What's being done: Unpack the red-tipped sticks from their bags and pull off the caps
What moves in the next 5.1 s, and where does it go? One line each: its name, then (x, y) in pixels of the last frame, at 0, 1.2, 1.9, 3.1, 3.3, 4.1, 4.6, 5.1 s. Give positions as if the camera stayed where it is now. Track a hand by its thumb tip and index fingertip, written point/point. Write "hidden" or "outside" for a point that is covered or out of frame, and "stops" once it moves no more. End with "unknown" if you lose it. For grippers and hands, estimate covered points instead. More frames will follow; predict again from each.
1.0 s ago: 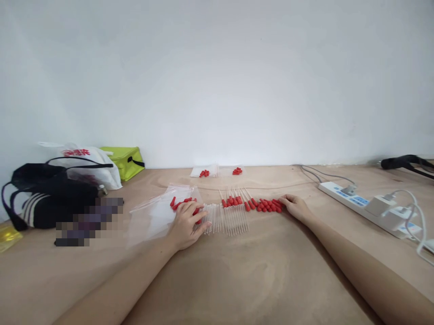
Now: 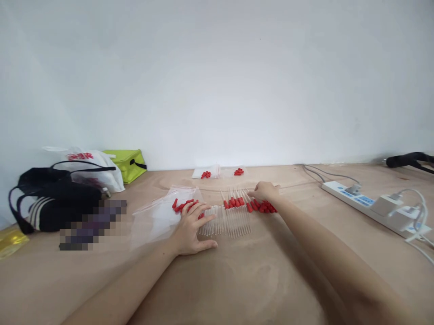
red rubber cap: (258, 204) (235, 233) (234, 234) (267, 219) (269, 216) (263, 213) (259, 214) (259, 214)
clear glass dropper tube: (251, 194) (227, 233) (226, 234) (211, 210) (209, 209) (212, 219) hidden hidden
left hand: (215, 244)/(217, 218) (222, 232)/(230, 230) (224, 232)/(225, 234) (205, 219)/(213, 211) (203, 216)/(214, 209) (218, 229)/(220, 215) (220, 244)/(214, 202) (219, 240)/(209, 199)
right hand: (249, 195)/(256, 196) (231, 235)/(234, 236) (233, 238)/(233, 236) (272, 224)/(264, 217) (275, 221)/(273, 221) (269, 226)/(261, 222) (263, 195)/(265, 197) (250, 197)/(252, 198)

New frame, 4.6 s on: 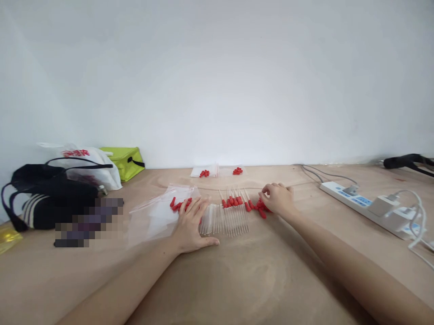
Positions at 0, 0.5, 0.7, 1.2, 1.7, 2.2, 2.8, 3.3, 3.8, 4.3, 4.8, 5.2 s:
red rubber cap: (252, 205) (251, 205) (247, 191) (226, 230) (224, 232) (224, 240) (186, 213) (172, 199) (173, 200) (173, 201) (174, 202) hidden
clear glass dropper tube: (247, 194) (247, 194) (246, 176) (239, 225) (232, 233) (233, 239) (259, 223) (224, 206) (215, 217) hidden hidden hidden
red rubber cap: hidden hidden hidden hidden hidden (239, 200) (239, 200) (240, 200) (240, 201) (240, 201) (240, 200) (249, 210)
clear glass dropper tube: hidden hidden hidden hidden hidden (238, 191) (238, 191) (238, 192) (238, 192) (238, 193) (238, 193) (241, 211)
left hand: (218, 243)/(212, 201) (217, 239)/(207, 197) (217, 240)/(208, 198) (225, 235)/(229, 222) (222, 232)/(224, 231) (222, 239)/(219, 242) (187, 216)/(191, 215) (173, 202)/(171, 196) (177, 204)/(175, 201) (175, 204)/(174, 201) (171, 202)/(169, 196) (202, 220)/(205, 209)
right hand: (262, 194)/(264, 196) (248, 196)/(250, 198) (246, 180)/(246, 186) (240, 226)/(242, 227) (237, 233)/(232, 233) (239, 239)/(239, 241) (264, 226)/(259, 227) (228, 206)/(224, 209) (208, 229)/(217, 220) (238, 195)/(243, 199) (240, 195)/(246, 204) (250, 212)/(252, 212)

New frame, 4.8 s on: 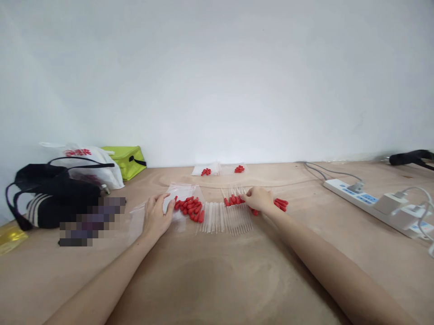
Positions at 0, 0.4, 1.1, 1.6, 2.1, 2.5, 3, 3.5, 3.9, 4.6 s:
red rubber cap: (242, 199) (252, 208) (237, 229) (238, 237) (278, 209) (258, 204) (271, 194) hidden hidden hidden
clear glass dropper tube: (240, 191) (243, 209) (229, 230) (228, 237) (185, 206) (166, 196) (209, 213) hidden hidden hidden
red rubber cap: (250, 205) (250, 205) (250, 205) (250, 205) (250, 205) (250, 205) (250, 205) (250, 205) (250, 205) (255, 195)
clear glass dropper tube: (245, 194) (245, 194) (245, 194) (245, 194) (245, 194) (245, 194) (245, 194) (245, 194) (245, 194) (249, 181)
left hand: (173, 200)/(171, 195) (204, 219)/(207, 207) (226, 230)/(228, 228) (225, 233)/(225, 236) (180, 213)/(187, 208) (167, 201)/(172, 195) (208, 217)/(213, 216) (216, 229)/(218, 217) (215, 232)/(216, 211) (216, 231)/(215, 209)
right hand: (242, 194)/(248, 203) (252, 211)/(254, 210) (236, 231)/(234, 228) (238, 239)/(237, 237) (280, 218)/(272, 207) (259, 208)/(256, 203) (269, 196)/(269, 196) (261, 212)/(265, 214) (259, 202)/(260, 205) (251, 185)/(252, 191)

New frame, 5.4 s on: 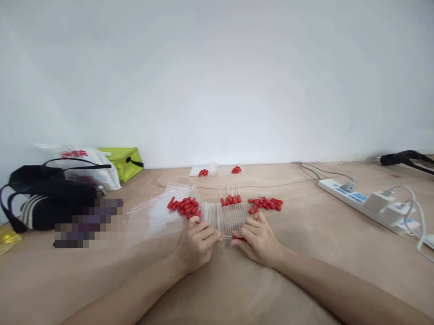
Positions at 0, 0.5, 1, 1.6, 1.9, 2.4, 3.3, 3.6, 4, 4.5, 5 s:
red rubber cap: (235, 237) (237, 243) (264, 202) (261, 209) (260, 207) hidden hidden hidden hidden hidden hidden
clear glass dropper tube: (227, 237) (227, 242) (201, 207) (212, 216) hidden hidden hidden hidden hidden hidden hidden
red rubber cap: (239, 199) (239, 199) (239, 199) (239, 199) (239, 199) (238, 200) (235, 229) (237, 234) (261, 210) (272, 195) (274, 200)
clear glass dropper tube: (238, 190) (238, 190) (238, 190) (238, 190) (238, 190) (237, 191) (225, 229) (227, 234) (208, 216) (206, 205) (213, 214)
left hand: (220, 235)/(221, 238) (215, 239)/(220, 244) (198, 213)/(207, 206) (214, 221)/(219, 214) (215, 237)/(216, 216) (216, 238)/(216, 215) (222, 228)/(224, 229) (224, 231)/(224, 234) (202, 220)/(206, 217) (207, 207)/(212, 194) (218, 219)/(220, 202)
right hand: (232, 240)/(237, 239) (237, 245)/(246, 248) (269, 209)/(263, 205) (263, 214)/(256, 211) (262, 210)/(258, 207) (232, 201)/(238, 203) (238, 234)/(235, 229) (233, 237)/(234, 234) (265, 214)/(258, 210) (273, 196)/(275, 199) (271, 199)/(272, 202)

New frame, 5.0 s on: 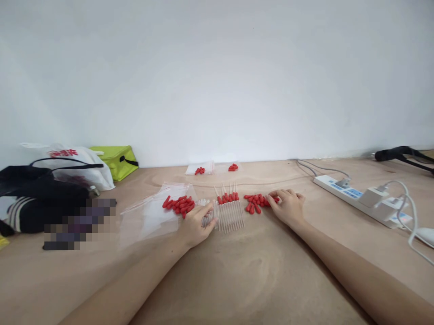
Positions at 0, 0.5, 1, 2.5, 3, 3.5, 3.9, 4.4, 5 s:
red rubber cap: (236, 196) (234, 197) (233, 194) (256, 217) (271, 189) (274, 198) (271, 198) hidden hidden
clear glass dropper tube: (235, 187) (234, 188) (229, 187) (200, 220) (212, 206) (220, 215) hidden hidden hidden
red rubber cap: hidden hidden hidden (236, 196) (236, 196) (236, 196) (236, 196) (236, 196) (246, 187)
clear glass dropper tube: hidden hidden hidden (235, 187) (235, 187) (235, 187) (235, 187) (235, 188) (239, 175)
left hand: (215, 218)/(216, 201) (218, 234)/(213, 204) (217, 228)/(214, 203) (204, 222)/(206, 225) (206, 215)/(216, 204) (225, 223)/(230, 211) (225, 241)/(230, 219) (223, 233)/(227, 222) (220, 225)/(225, 210)
right hand: (268, 196)/(269, 199) (229, 199)/(233, 200) (231, 194)/(232, 197) (255, 222)/(252, 224) (271, 194)/(272, 191) (265, 196)/(269, 199) (263, 194)/(263, 196) (240, 192)/(242, 194) (245, 186)/(245, 190)

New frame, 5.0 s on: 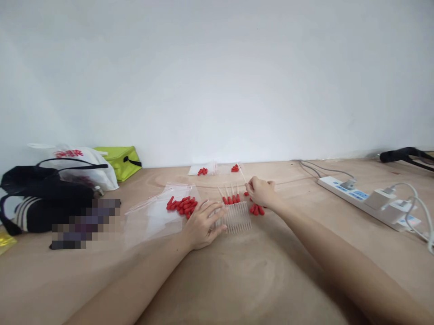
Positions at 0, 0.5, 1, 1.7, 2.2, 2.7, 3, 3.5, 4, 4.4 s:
red rubber cap: (250, 188) (244, 226) (241, 229) (274, 191) (276, 196) (275, 198) hidden hidden hidden hidden
clear glass dropper tube: (243, 176) (235, 226) (233, 229) (226, 204) (229, 210) hidden hidden hidden hidden hidden
glass dropper with red cap: (238, 196) (238, 196) (238, 196) (238, 196) (238, 196) (238, 196) (238, 195) (238, 184) (244, 221) (241, 227)
left hand: (224, 225)/(229, 211) (231, 225)/(234, 221) (227, 225)/(227, 229) (215, 213)/(227, 203) (232, 225)/(235, 208) (233, 235)/(235, 219) (234, 233)/(233, 220) (232, 229)/(231, 208) (235, 224)/(239, 213) (235, 225)/(234, 226)
right hand: (249, 186)/(249, 190) (246, 226)/(244, 225) (249, 228)/(246, 230) (276, 195)/(276, 191) (276, 196)/(278, 199) (279, 190)/(278, 192) (238, 189)/(245, 197) (238, 187)/(243, 194) (253, 222)/(252, 226) (245, 226)/(244, 225)

